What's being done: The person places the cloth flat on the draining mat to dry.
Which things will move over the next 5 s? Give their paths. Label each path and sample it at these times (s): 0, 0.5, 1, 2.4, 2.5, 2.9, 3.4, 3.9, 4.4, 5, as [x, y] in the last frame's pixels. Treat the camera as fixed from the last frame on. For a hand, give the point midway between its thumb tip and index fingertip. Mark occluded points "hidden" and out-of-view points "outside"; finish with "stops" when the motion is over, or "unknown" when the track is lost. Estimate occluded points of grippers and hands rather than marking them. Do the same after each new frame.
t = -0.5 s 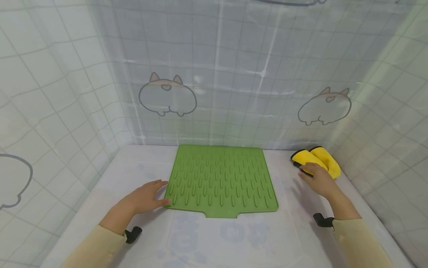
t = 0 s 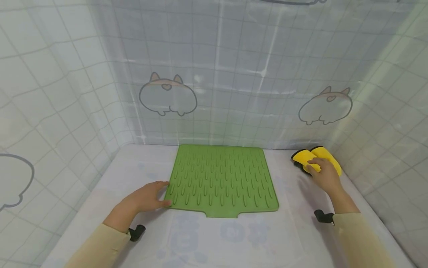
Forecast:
yellow cloth with black trim: [317, 161] [314, 161] [313, 162] [311, 163] [311, 163] [309, 163] [306, 162] [303, 161] [295, 155] [277, 153]
right hand: [304, 166] [316, 164] [319, 166] [314, 171] [314, 170] [315, 166] [316, 160] [312, 152] [305, 146] [286, 144]

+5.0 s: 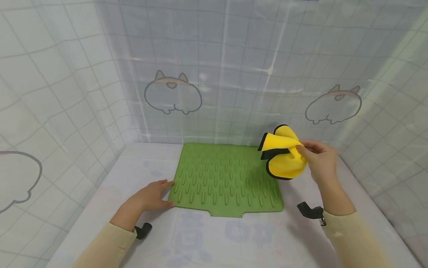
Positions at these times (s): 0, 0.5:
yellow cloth with black trim: [284, 153] [262, 155]
right hand: [293, 144] [271, 146]

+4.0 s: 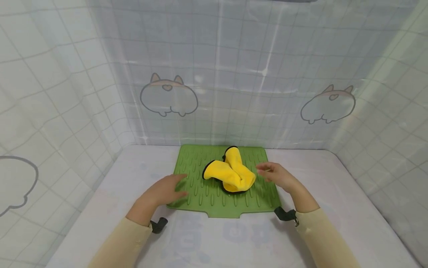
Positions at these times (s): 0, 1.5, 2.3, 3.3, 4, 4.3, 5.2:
left hand: [181, 185] [203, 170] [188, 167] [190, 185] [186, 183] [183, 184] [183, 197]
right hand: [252, 170] [246, 172] [249, 158] [253, 176] [254, 175] [257, 177] [255, 188]

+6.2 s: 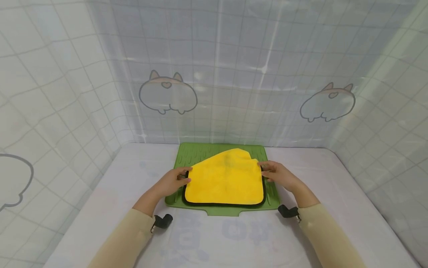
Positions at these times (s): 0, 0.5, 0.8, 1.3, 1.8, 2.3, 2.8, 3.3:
left hand: [185, 175] [187, 171] [192, 172] [190, 170] [187, 178] [189, 172] [188, 163] [188, 161]
right hand: [254, 169] [251, 164] [249, 166] [251, 164] [254, 170] [253, 167] [251, 159] [250, 158]

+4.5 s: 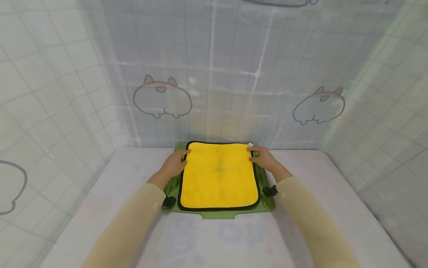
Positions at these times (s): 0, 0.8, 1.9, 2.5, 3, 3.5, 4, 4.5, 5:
left hand: [183, 156] [183, 163] [186, 161] [187, 158] [192, 158] [194, 161] [191, 163] [188, 172] [184, 187]
right hand: [242, 154] [242, 161] [241, 159] [240, 154] [233, 155] [232, 157] [240, 158] [239, 165] unknown

